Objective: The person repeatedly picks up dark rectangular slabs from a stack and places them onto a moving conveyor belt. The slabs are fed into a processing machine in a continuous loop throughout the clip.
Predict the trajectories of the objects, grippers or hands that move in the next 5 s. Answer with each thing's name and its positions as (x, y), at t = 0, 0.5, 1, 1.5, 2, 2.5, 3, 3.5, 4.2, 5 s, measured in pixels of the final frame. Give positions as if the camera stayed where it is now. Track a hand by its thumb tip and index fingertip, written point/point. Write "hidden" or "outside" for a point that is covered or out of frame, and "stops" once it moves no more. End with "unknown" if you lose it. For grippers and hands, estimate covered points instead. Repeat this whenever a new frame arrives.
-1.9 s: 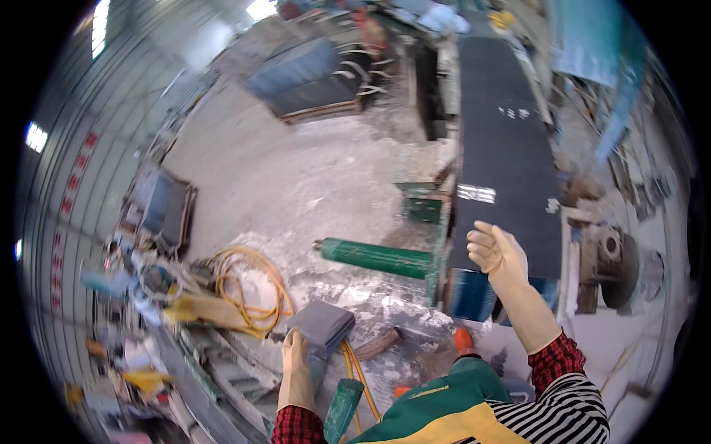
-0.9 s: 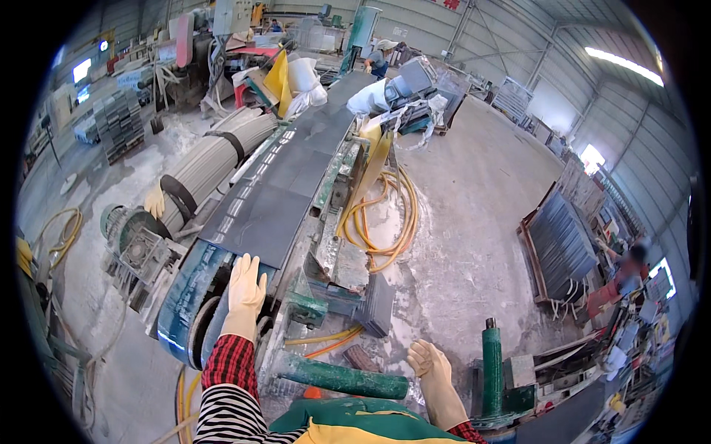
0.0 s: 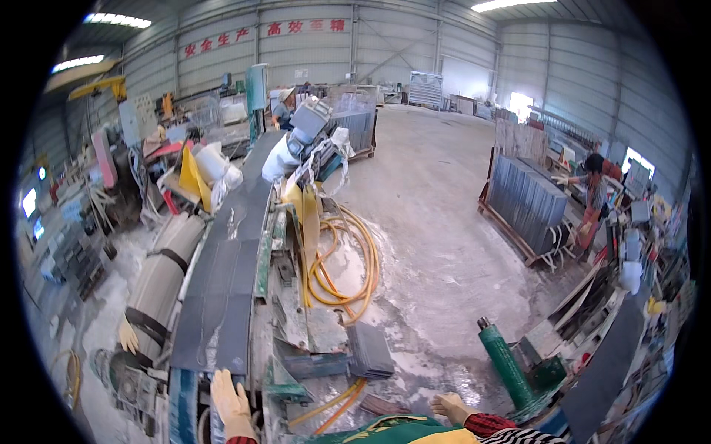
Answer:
left hand: (238, 388)/(225, 372) (237, 389)/(224, 376) (230, 368)/(220, 359) (229, 371)/(219, 361) (231, 374)/(220, 362) (230, 378)/(220, 367) (229, 381)/(219, 369) (229, 382)/(220, 372) (229, 388)/(219, 377) (229, 392)/(218, 381)
right hand: (437, 395)/(433, 399) (407, 397)/(406, 402) (417, 396)/(414, 402) (405, 400)/(404, 404) (415, 403)/(412, 409) (411, 403)/(410, 410) (409, 404)/(408, 410) stops

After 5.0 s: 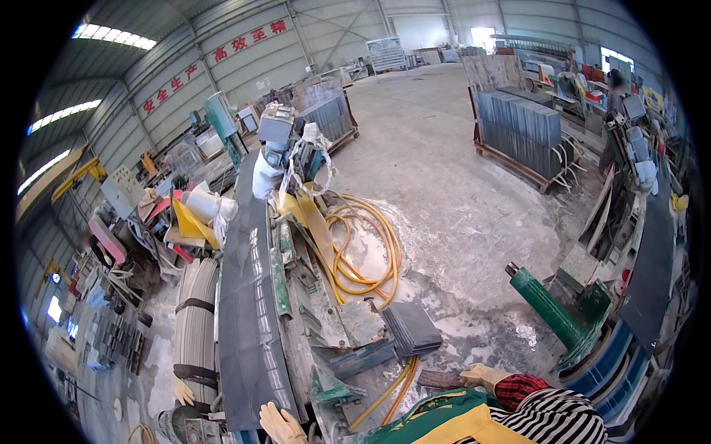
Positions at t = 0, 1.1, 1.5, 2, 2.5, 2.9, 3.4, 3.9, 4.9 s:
left hand: (283, 411)/(270, 404) (285, 418)/(271, 410) (286, 419)/(273, 411) (287, 423)/(273, 415) (287, 427)/(273, 419) (301, 412)/(287, 399) (289, 379)/(275, 366) (285, 366)/(275, 358) (246, 442)/(231, 438)
right hand: (460, 374)/(459, 380) (457, 377)/(459, 381) (459, 375)/(459, 381) (458, 376)/(460, 382) (459, 377)/(460, 381) (468, 373)/(469, 376) (471, 375)/(470, 379) (483, 372)/(481, 374) (476, 359)/(476, 360)

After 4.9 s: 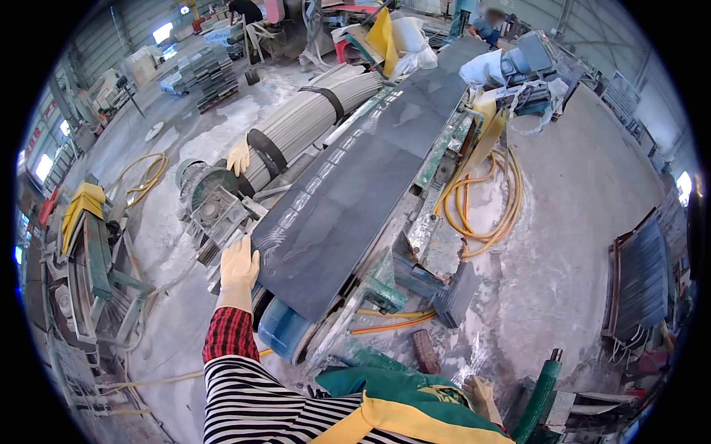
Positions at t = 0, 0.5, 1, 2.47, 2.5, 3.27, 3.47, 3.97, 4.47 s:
dark rectangular stone slab: (310, 251) (310, 251) (303, 258) (500, 436) (512, 439) outside outside outside outside
left hand: (257, 253)/(247, 238) (254, 256)/(251, 239) (264, 316)/(264, 302) (362, 392)/(394, 370) (386, 399)/(418, 373) outside outside outside outside
right hand: (473, 377)/(470, 376) (470, 383)/(465, 382) (460, 387)/(456, 386) (489, 432)/(483, 409) (500, 443)/(497, 420) outside outside outside outside

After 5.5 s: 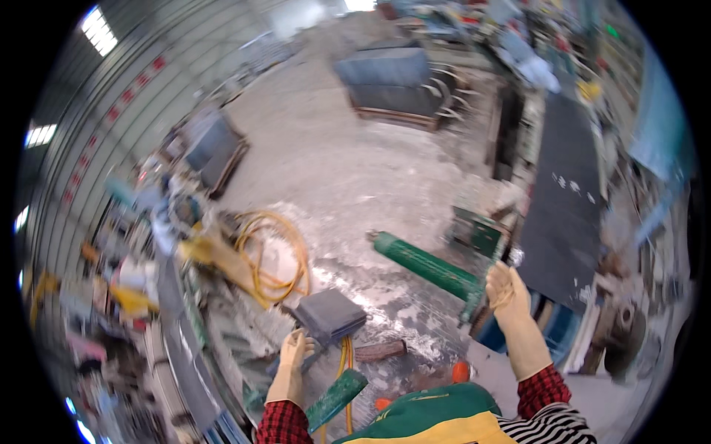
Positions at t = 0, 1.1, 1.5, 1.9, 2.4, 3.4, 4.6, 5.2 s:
left hand: (303, 333)/(307, 329) (239, 409)/(226, 405) (240, 416)/(228, 411) (238, 409)/(227, 405) (229, 377)/(216, 374) (240, 416)/(229, 408) (235, 426)/(226, 421) (235, 428)/(226, 423)
right hand: (515, 270)/(502, 266) (395, 304)/(388, 307) (418, 317)/(419, 320) (382, 313)/(382, 315) (393, 310)/(393, 314) (395, 326)/(395, 328) (380, 334)/(383, 336) (372, 338)/(377, 342)

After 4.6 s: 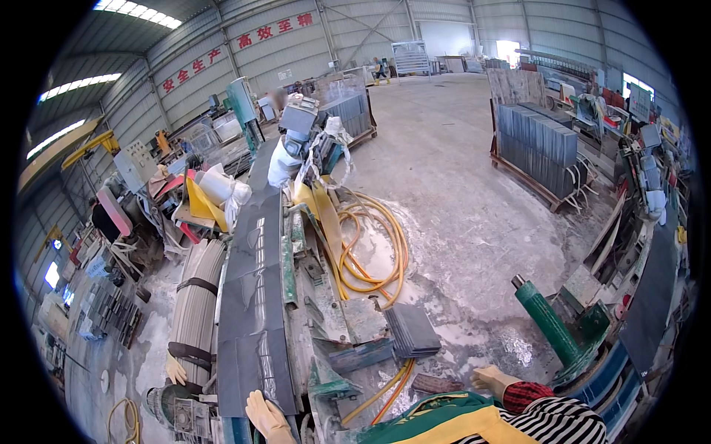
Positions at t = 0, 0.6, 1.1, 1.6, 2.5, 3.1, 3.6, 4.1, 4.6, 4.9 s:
left hand: (267, 404)/(258, 393) (267, 407)/(259, 397) (268, 411)/(259, 400) (267, 414)/(259, 404) (269, 419)/(260, 409) (269, 423)/(261, 413) (270, 426)/(261, 415) (270, 429)/(262, 419) stops

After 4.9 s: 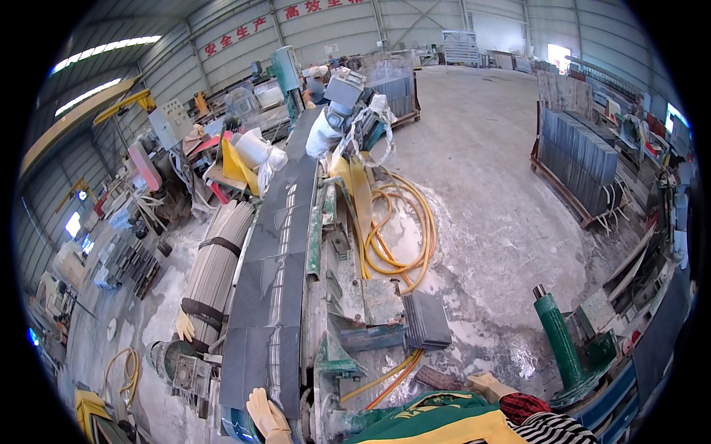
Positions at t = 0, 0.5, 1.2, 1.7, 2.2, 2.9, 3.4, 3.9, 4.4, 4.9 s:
dark rectangular stone slab: (260, 367) (260, 367) (260, 367) (260, 367) (260, 367) (260, 367) (241, 404) (189, 417) (185, 436) outside
right hand: (468, 377)/(465, 384) (469, 378)/(466, 383) (469, 378)/(466, 382) (469, 377)/(467, 381) (469, 377)/(467, 381) (474, 377)/(471, 382) (476, 383)/(474, 386) (490, 387)/(489, 388) (485, 388)/(483, 388) (444, 380)/(437, 374)

